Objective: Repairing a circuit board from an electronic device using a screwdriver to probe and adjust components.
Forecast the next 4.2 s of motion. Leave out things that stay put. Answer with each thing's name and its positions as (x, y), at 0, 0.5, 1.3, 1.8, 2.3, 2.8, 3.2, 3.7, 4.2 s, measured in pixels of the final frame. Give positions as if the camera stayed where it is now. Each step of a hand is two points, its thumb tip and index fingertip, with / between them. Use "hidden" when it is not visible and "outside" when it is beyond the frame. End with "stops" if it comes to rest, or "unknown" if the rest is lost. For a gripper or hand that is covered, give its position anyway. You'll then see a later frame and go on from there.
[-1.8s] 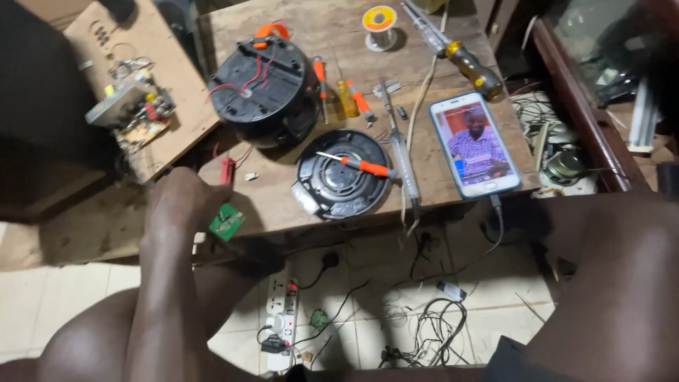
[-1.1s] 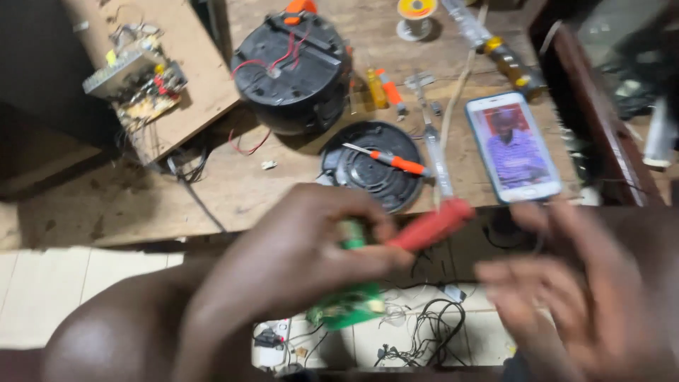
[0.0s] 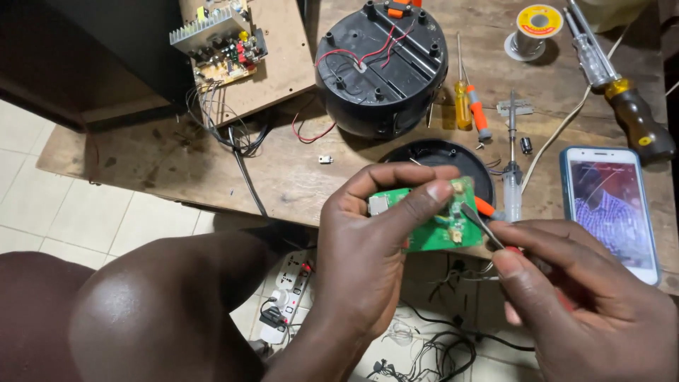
green circuit board: (433, 223) (452, 244) (465, 234) (468, 241) (468, 229) (477, 214) (458, 210) (475, 216) (468, 214)
red-handled flathead screwdriver: (511, 253) (552, 280) (538, 288) (540, 285) (547, 275) (521, 273) (505, 281) (508, 283) (453, 230)
left hand: (434, 193)/(426, 178) (455, 220)/(466, 200) (455, 222)/(468, 208) (455, 225)/(461, 211) (448, 216)/(464, 195) (439, 210)/(450, 194) (406, 184)/(466, 182) (419, 194)/(463, 173) (407, 176)/(481, 166)
right hand: (501, 261)/(499, 237) (512, 263)/(516, 236) (506, 275)/(509, 241) (507, 270)/(509, 242) (502, 259)/(510, 234) (486, 274)/(496, 238) (473, 281)/(477, 243) (476, 280)/(482, 244) (464, 265)/(474, 243)

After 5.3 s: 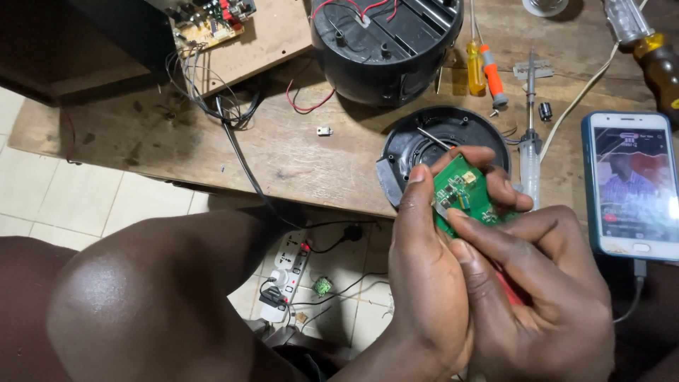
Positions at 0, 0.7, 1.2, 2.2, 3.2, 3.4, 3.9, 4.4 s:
green circuit board: (465, 193) (463, 198) (465, 196) (496, 226) (472, 202) (468, 206) (479, 214) (512, 242)
red-handled flathead screwdriver: (503, 284) (498, 279) (499, 284) (488, 218) hidden hidden hidden (518, 207)
left hand: (422, 175)/(482, 160) (421, 178)/(481, 161) (428, 177)/(485, 166) (465, 187)/(533, 195) (510, 183)/(518, 165) (504, 183)/(515, 168) (517, 191)/(532, 174) (430, 160)/(541, 155)
right hand: (459, 260)/(461, 224) (459, 261)/(459, 233) (463, 260)/(461, 230) (521, 244)/(507, 216) (531, 224)/(504, 201) (529, 221)/(507, 203) (547, 219)/(516, 211) (566, 235)/(545, 216)

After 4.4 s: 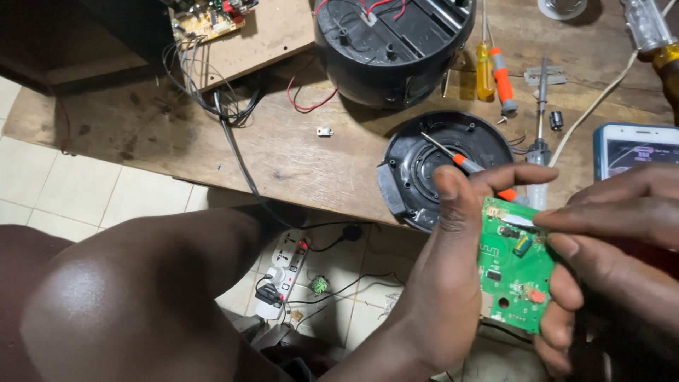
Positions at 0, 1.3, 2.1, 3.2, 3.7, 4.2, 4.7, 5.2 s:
green circuit board: (515, 265) (512, 285) (516, 291) (471, 217) (465, 213) (455, 219) (450, 225) (454, 224)
red-handled flathead screwdriver: (522, 222) (594, 233) (570, 240) (532, 197) (505, 219) (447, 199) (439, 212) (446, 214)
left hand: (431, 175)/(550, 172) (487, 182)/(550, 252) (512, 190)/(543, 284) (434, 141)/(527, 152) (424, 160)/(510, 145) (400, 151)/(512, 160) (388, 164)/(511, 186) (401, 173)/(504, 193)
right hand: (571, 255)/(550, 233) (535, 250)/(526, 218) (509, 261)/(534, 226) (573, 223)/(550, 188) (514, 248)/(510, 211) (485, 243)/(477, 205) (485, 259)/(462, 220) (482, 246)/(463, 216)

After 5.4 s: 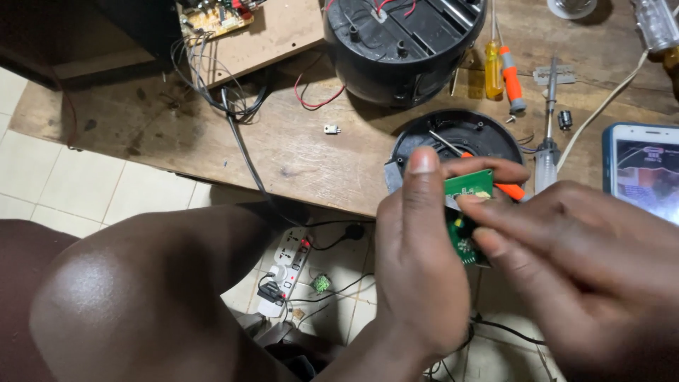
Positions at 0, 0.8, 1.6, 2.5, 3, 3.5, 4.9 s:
green circuit board: (467, 218) (456, 193) (469, 206) (453, 191) (449, 197) (456, 201) (496, 180)
red-handled flathead screwdriver: (452, 202) (458, 221) (463, 191) (466, 206) (451, 201) (476, 214) (482, 218)
left hand: (409, 158)/(516, 181) (403, 172)/(497, 175) (395, 141)/(530, 146) (544, 195)/(526, 194) (542, 195)/(528, 202) (550, 209)/(518, 192) (475, 153)/(523, 178)
right hand: (493, 237)/(475, 205) (492, 248)/(461, 218) (490, 232)/(484, 194) (500, 239)/(475, 205) (497, 251)/(471, 202) (528, 240)/(490, 211) (508, 234)/(465, 218)

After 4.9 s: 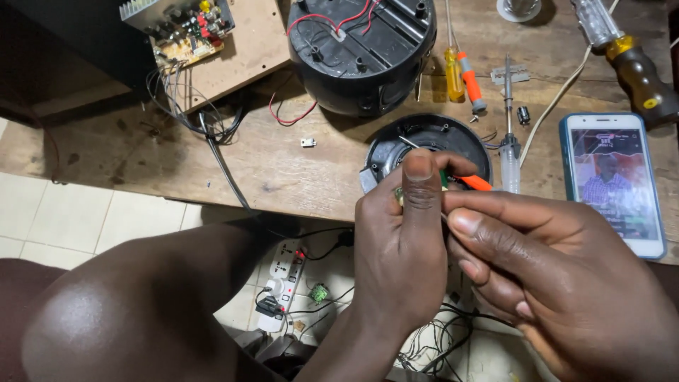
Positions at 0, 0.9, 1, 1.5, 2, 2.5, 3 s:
green circuit board: (442, 183) (438, 213) (437, 223) (459, 267) (474, 229) (455, 183) (388, 194)
red-handled flathead screwdriver: (446, 218) (444, 210) (450, 207) (530, 225) (546, 187) (547, 174) (492, 202)
left hand: (415, 161)/(471, 178) (375, 192)/(488, 198) (361, 168)/(490, 185) (411, 145)/(514, 200) (480, 200)/(508, 193) (425, 155)/(469, 154) (299, 160)/(414, 152)
right hand: (470, 230)/(431, 219) (474, 225)/(448, 200) (476, 227)/(453, 193) (494, 238)/(475, 201) (515, 198)/(520, 180) (506, 190)/(496, 196) (453, 222)/(449, 213)

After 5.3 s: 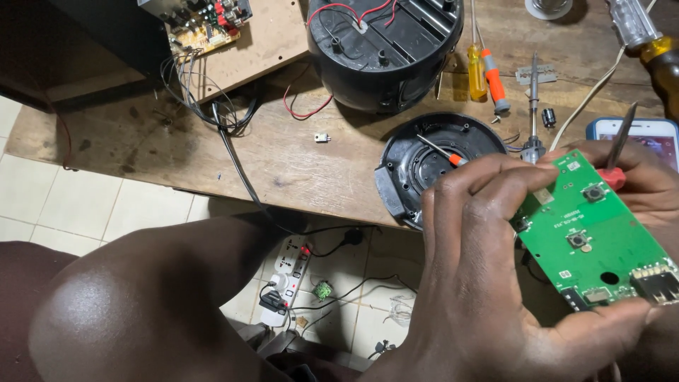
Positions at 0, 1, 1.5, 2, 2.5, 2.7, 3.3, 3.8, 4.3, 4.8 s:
green circuit board: (589, 233) (587, 226) (588, 226) (587, 225) (586, 225) (586, 225) (581, 224) (580, 209) (516, 201) (508, 206)
red-handled flathead screwdriver: (612, 173) (612, 173) (611, 175) (608, 175) (607, 176) (608, 176) (607, 175) (619, 166) (640, 178) (638, 178)
left hand: (637, 313)/(542, 164) (631, 295)/(551, 168) (630, 296)/(551, 171) (626, 291)/(551, 166) (623, 294)/(551, 160) (628, 292)/(544, 154) (624, 290)/(549, 161) (617, 281)/(549, 148) (491, 222)/(537, 155) (458, 197)/(514, 165)
right hand: (607, 189)/(616, 150) (549, 204)/(565, 161) (551, 200)/(571, 163) (552, 197)/(567, 160) (555, 194)/(565, 164) (557, 197)/(569, 161) (561, 187)/(563, 163) (569, 175)/(577, 148) (579, 175)/(592, 150) (578, 186)/(577, 165)

